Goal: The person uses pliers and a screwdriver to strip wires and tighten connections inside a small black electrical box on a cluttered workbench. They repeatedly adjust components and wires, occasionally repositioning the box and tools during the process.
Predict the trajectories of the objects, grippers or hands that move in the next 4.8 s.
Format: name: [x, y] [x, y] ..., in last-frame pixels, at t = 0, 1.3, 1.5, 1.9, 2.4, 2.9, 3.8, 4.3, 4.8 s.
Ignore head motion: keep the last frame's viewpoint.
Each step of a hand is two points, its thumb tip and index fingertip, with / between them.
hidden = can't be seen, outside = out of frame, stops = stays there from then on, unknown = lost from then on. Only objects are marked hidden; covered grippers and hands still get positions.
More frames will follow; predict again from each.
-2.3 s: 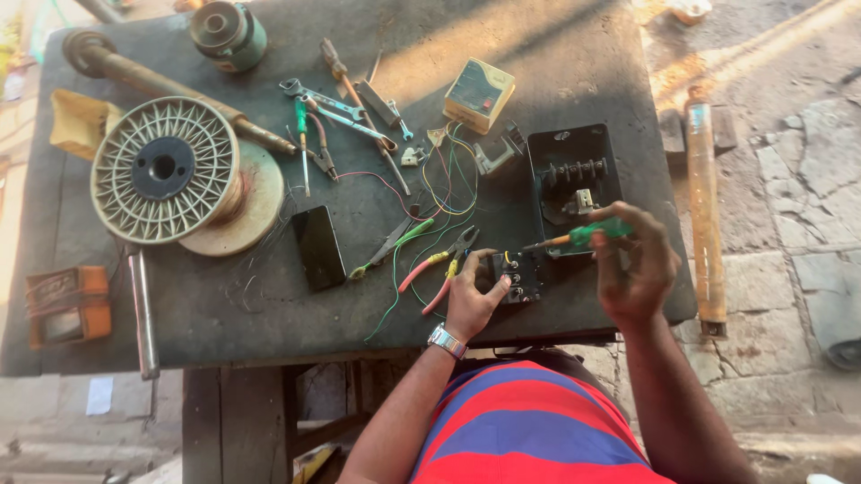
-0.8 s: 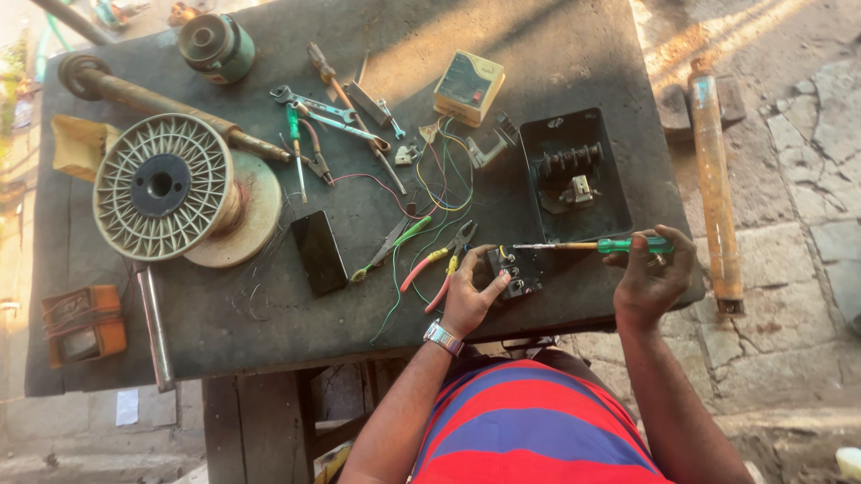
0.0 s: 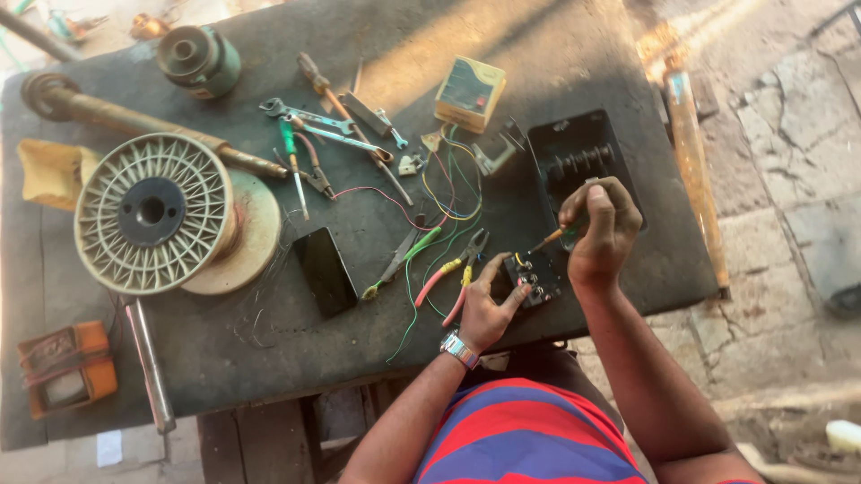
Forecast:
green-handled screwdriver: [560, 234] [589, 233] [591, 229] [590, 226] [588, 231] [588, 227] [571, 230] [581, 222] [577, 226]
black contactor block with terminals: [531, 278] [552, 277] [551, 278] [551, 278] [553, 282] [552, 281] [557, 283] [558, 279] [550, 282]
left hand: [529, 289]/[511, 254] [571, 304]/[536, 230] [570, 308]/[536, 226] [568, 305]/[536, 234] [573, 307]/[538, 235] [576, 308]/[536, 242] [588, 309]/[544, 246] [584, 303]/[542, 239] [567, 313]/[535, 247]
right hand: [598, 184]/[580, 193] [590, 210]/[583, 188] [592, 217]/[586, 192] [591, 219]/[591, 192] [596, 220]/[589, 191] [607, 214]/[598, 181] [576, 208]/[565, 180] [589, 205]/[577, 179] [582, 224]/[588, 185]

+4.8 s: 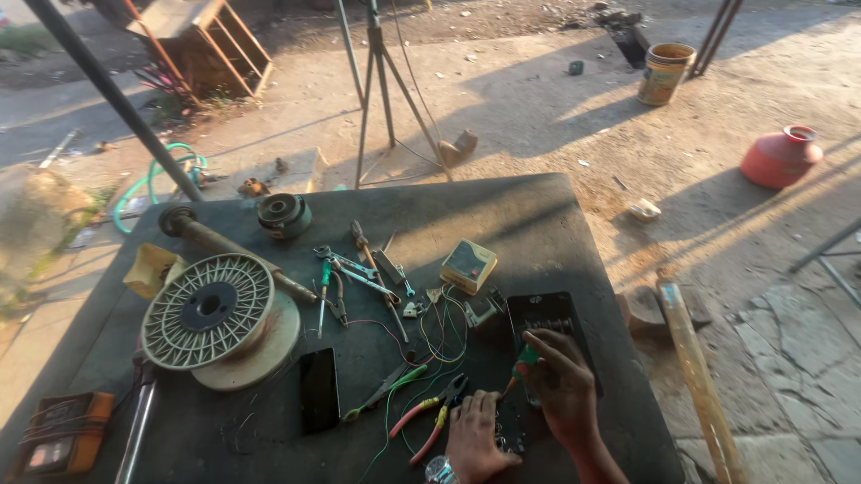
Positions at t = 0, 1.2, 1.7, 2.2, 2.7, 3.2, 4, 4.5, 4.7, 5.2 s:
green-handled screwdriver: [519, 367] [543, 401] [550, 412] [549, 416] [526, 413] [528, 407] [532, 412] [531, 414] stops
black contactor block with terminals: [509, 428] [497, 411] [500, 414] [501, 414] [502, 416] [501, 413] [504, 416] stops
left hand: [522, 462]/[498, 391] [517, 436]/[493, 376] [514, 441]/[494, 376] [517, 438]/[493, 378] [512, 438]/[492, 378] [512, 439]/[493, 377] [515, 442]/[510, 416] [510, 443]/[509, 422] [509, 440]/[511, 425] [510, 442]/[512, 432]
right hand: [524, 367]/[528, 336] [558, 400]/[576, 368] [565, 414]/[580, 382] [555, 415]/[574, 391] [558, 394]/[540, 407] [556, 385]/[540, 391] [551, 407]/[545, 380] [548, 422]/[543, 393] stops

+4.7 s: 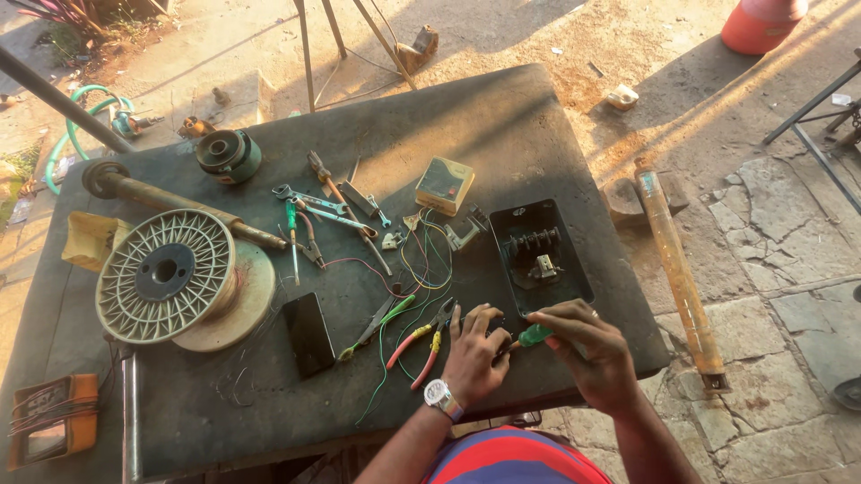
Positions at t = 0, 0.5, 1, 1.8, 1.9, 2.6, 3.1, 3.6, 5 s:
green-handled screwdriver: [527, 337] [530, 342] [531, 338] [522, 340] [523, 345] [528, 342] [562, 333] [581, 331] [519, 335]
black contactor block with terminals: [496, 337] [499, 340] [499, 335] [493, 329] [492, 330] [491, 330] [485, 326] [480, 324] [470, 351]
left hand: [505, 357]/[506, 343] [507, 359]/[507, 349] [507, 358]/[509, 349] [502, 355]/[500, 345] [501, 357]/[499, 346] [500, 356]/[497, 349] [493, 349]/[487, 345] [524, 356]/[527, 348] [467, 384]/[448, 317]
right hand: [543, 341]/[533, 318] [544, 343]/[537, 321] [546, 345]/[532, 322] [541, 353]/[529, 328] [535, 352]/[530, 328] [539, 344]/[540, 321] [579, 335]/[584, 312] [602, 334]/[608, 312] [499, 336]/[497, 323]

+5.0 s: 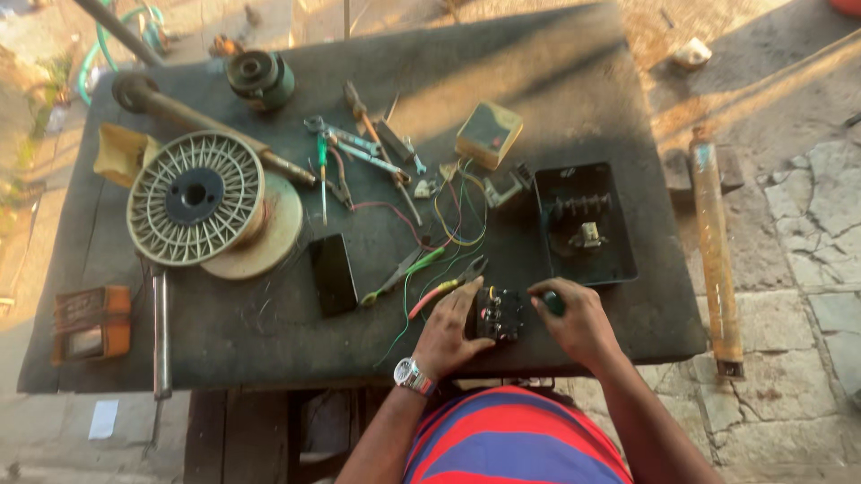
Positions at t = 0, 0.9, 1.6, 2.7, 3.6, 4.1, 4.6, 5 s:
green-handled screwdriver: [554, 304] [586, 311] [629, 337] [577, 341] [603, 327] [596, 338] [598, 327] [618, 337]
left hand: [491, 345]/[480, 276] [492, 345]/[486, 284] [504, 338]/[492, 280] [503, 344]/[488, 279] [509, 342]/[500, 287] [505, 341]/[497, 284] [466, 321]/[456, 306] [478, 331]/[464, 289]
right hand: [532, 302]/[532, 288] [510, 296]/[509, 281] [563, 326]/[556, 302] [506, 321]/[500, 305] [547, 310]/[555, 303] [538, 331]/[541, 290] [519, 342]/[503, 278] [503, 343]/[509, 262]

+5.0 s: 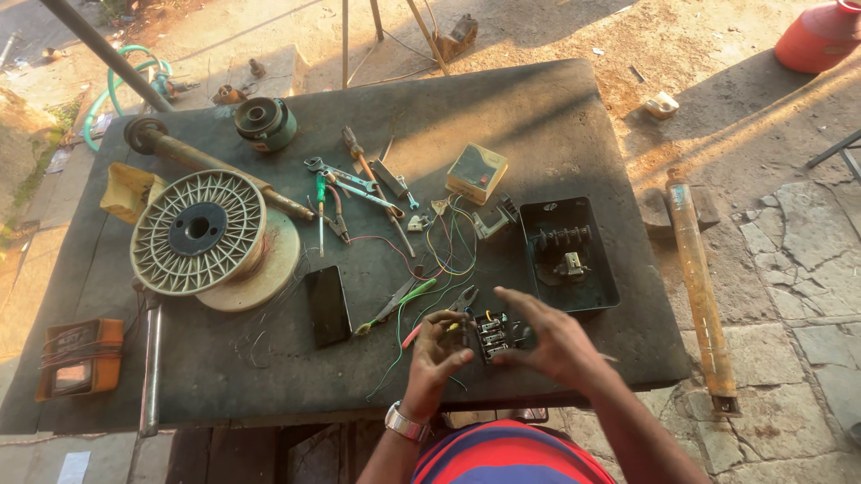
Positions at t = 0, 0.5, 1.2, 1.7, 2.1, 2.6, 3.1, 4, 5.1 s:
green-handled screwdriver: [603, 356] [508, 362] hidden hidden [570, 359] [573, 353] [540, 346] [571, 334] [565, 352]
small black contactor cover: [522, 333] [485, 355] [473, 363] [482, 354] [478, 368] [481, 372] [306, 345] hidden hidden
black smartphone: [327, 305] [327, 305] [327, 305] [327, 305] [327, 305] [327, 305] [327, 305] [327, 305] [298, 310]
left hand: [470, 353]/[456, 314] [481, 377]/[472, 318] [465, 378]/[459, 319] [484, 383]/[456, 305] [472, 377]/[463, 314] [478, 392]/[467, 314] [329, 357]/[295, 331] [304, 340]/[265, 300] [320, 318]/[281, 291]
right hand: [494, 365]/[498, 287] [475, 403]/[472, 316] [472, 414]/[458, 330] [474, 406]/[470, 317] [487, 388]/[463, 340] [481, 392]/[469, 342] [506, 352]/[505, 308] [538, 322]/[541, 301] [543, 345]/[549, 335]

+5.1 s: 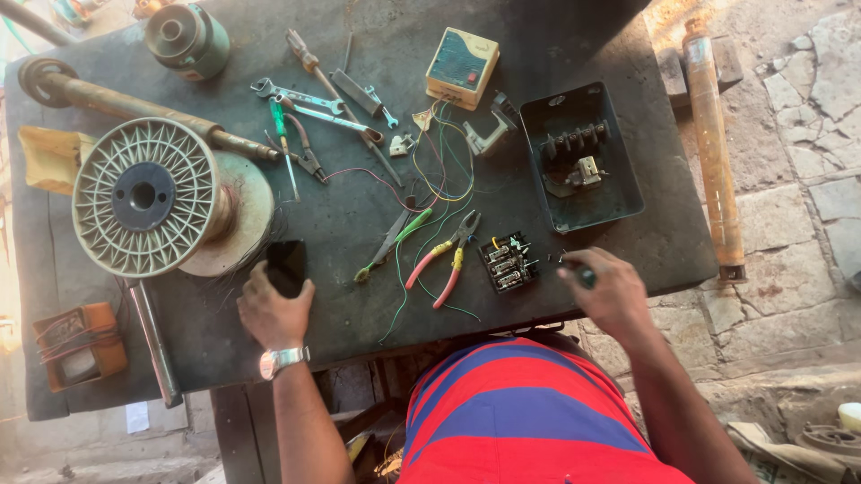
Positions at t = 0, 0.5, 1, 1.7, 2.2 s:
green-handled screwdriver: [585, 276] [545, 268] [574, 261] [580, 249] [574, 181]
black smartphone: [285, 269] [273, 287] [270, 299] stops
red and yellow handled pliers: [449, 251] [449, 251] [455, 250] [383, 263] [324, 275]
left hand: [311, 275]/[260, 254] [299, 283]/[247, 268] [470, 270]/[453, 235] [395, 273]/[377, 250] [335, 283]/[309, 259]
right hand: [560, 272]/[565, 259] [523, 263]/[537, 257] [552, 255]/[570, 252] [557, 240]/[567, 240] [477, 171]/[490, 119]

